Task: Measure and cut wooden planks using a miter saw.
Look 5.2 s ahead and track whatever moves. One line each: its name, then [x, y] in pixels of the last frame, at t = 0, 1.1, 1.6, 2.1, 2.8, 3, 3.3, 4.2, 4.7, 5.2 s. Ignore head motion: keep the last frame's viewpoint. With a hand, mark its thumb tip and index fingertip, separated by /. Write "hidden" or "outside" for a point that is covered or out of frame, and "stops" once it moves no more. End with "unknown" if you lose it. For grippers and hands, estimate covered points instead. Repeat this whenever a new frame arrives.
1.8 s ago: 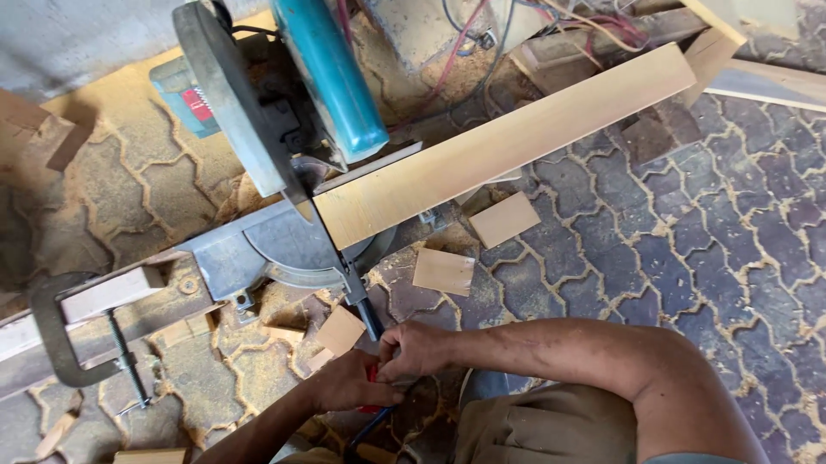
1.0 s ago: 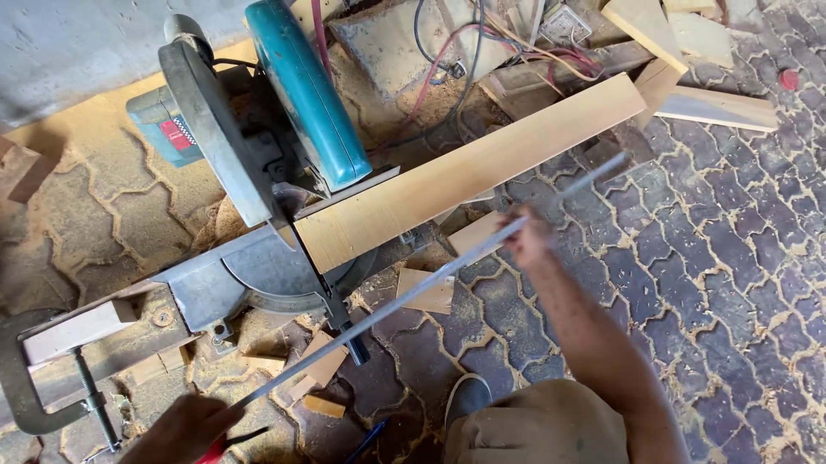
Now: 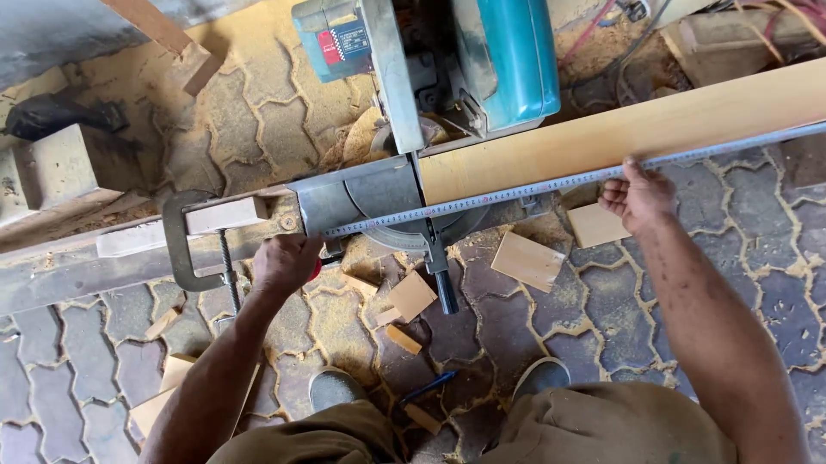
red tape measure: [312, 268] [354, 246] [355, 261] [308, 265] [313, 258] [314, 254] [316, 255] [333, 341] [340, 342] [348, 344]
medium-length wooden plank: [632, 133] [632, 133] [632, 133] [632, 133] [632, 133] [632, 133] [632, 133] [646, 164] [659, 256] outside
left hand: [317, 238]/[309, 264] [370, 223]/[352, 243] [379, 240]/[364, 251] [322, 244]/[325, 242] [328, 229]/[314, 247] [328, 226]/[316, 245] [333, 226]/[318, 244] [344, 339]/[322, 350] unknown
right hand: [625, 161]/[618, 173] [651, 133]/[637, 153] [651, 147]/[648, 171] [626, 156]/[625, 169] [610, 152]/[601, 172] [548, 212]/[551, 220] [488, 368]/[491, 350] [600, 167]/[585, 168] [648, 243]/[632, 239] [775, 426]/[783, 428]

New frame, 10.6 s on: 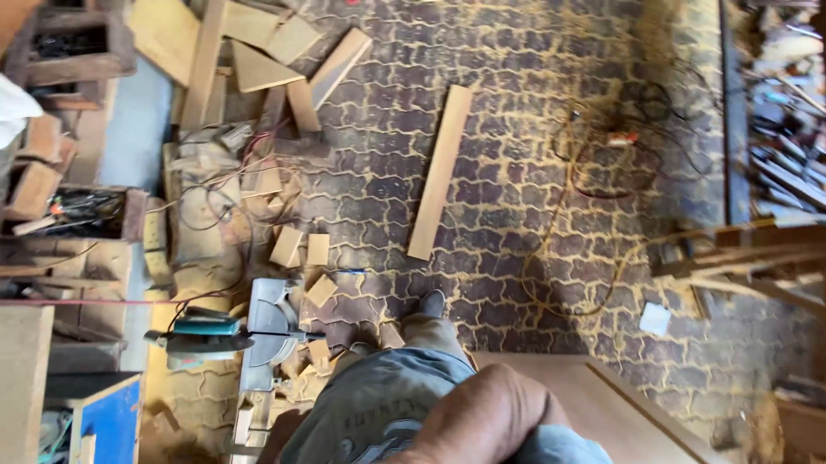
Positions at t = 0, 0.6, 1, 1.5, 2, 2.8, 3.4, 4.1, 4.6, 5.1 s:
red tape measure: hidden hidden hidden [372, 172] [403, 160] [387, 79] [462, 92] [527, 57] [495, 57] [445, 74]
left hand: [315, 413]/[313, 415] [409, 353]/[403, 359] [404, 287]/[402, 294] [385, 149]/[377, 161] [425, 142]/[418, 147] [391, 63]/[388, 70] [459, 72]/[455, 88] [512, 40]/[512, 60] [485, 43]/[488, 61] [428, 35]/[434, 54]

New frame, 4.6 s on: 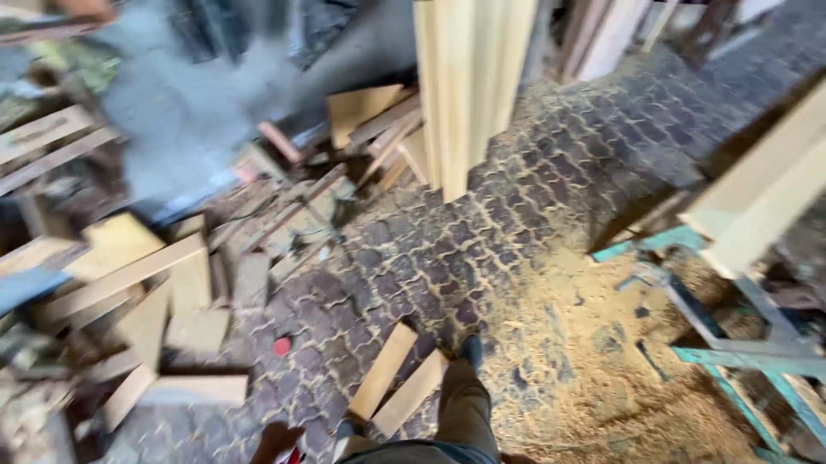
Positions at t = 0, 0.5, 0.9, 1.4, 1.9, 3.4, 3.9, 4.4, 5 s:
red tape measure: [294, 455] [261, 393] [236, 347] [207, 295] hidden hidden hidden hidden [98, 111]
long pale wooden plank: [454, 90] [454, 90] [454, 90] [454, 90] outside outside outside [321, 8] [326, 68]
left hand: [311, 429]/[295, 441] [269, 373]/[260, 383] [236, 347]/[230, 355] [206, 273]/[209, 284] [279, 287]/[283, 292] [239, 224]/[246, 235] unknown

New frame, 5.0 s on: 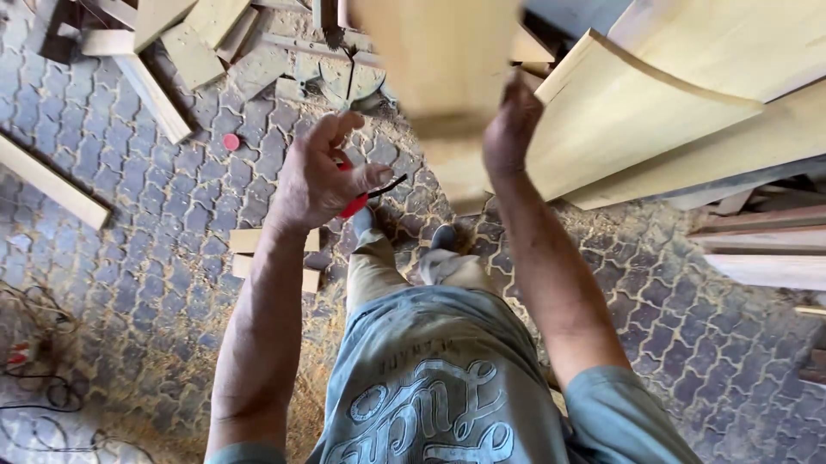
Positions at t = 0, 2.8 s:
red tape measure: [352, 197] [479, 376]
long pale wooden plank: [452, 84] [426, 383]
left hand: [387, 177]/[358, 128] [491, 378]/[482, 381]
right hand: [520, 75]/[514, 89] [409, 312]/[402, 291]

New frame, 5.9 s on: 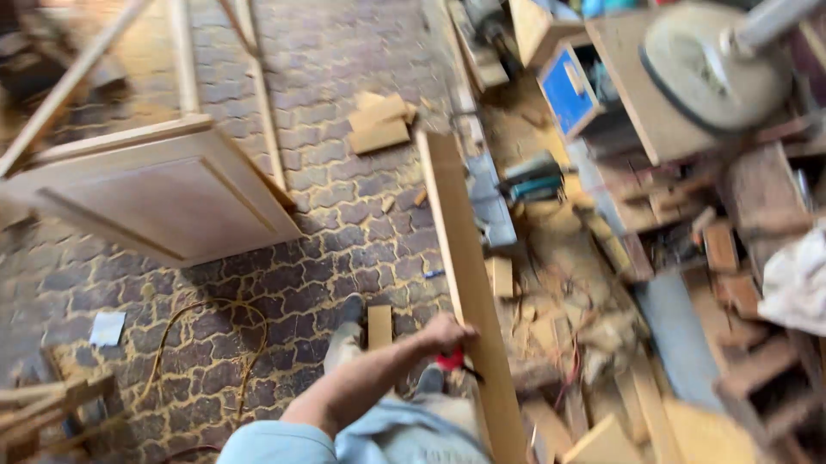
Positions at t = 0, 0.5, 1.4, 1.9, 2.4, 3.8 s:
red tape measure: [450, 358] [354, 137] [488, 119] [507, 123] [498, 120] [494, 101]
long pale wooden plank: [480, 329] [414, 220] [532, 164] [538, 126] [535, 151] [548, 154]
left hand: [475, 332]/[473, 333] [379, 115]/[381, 126] [502, 104]/[501, 112] [523, 110]/[524, 116] [516, 100]/[505, 116] [517, 77]/[504, 93]
right hand: [528, 446]/[518, 438] [462, 296]/[460, 306] [562, 209]/[565, 227] unknown

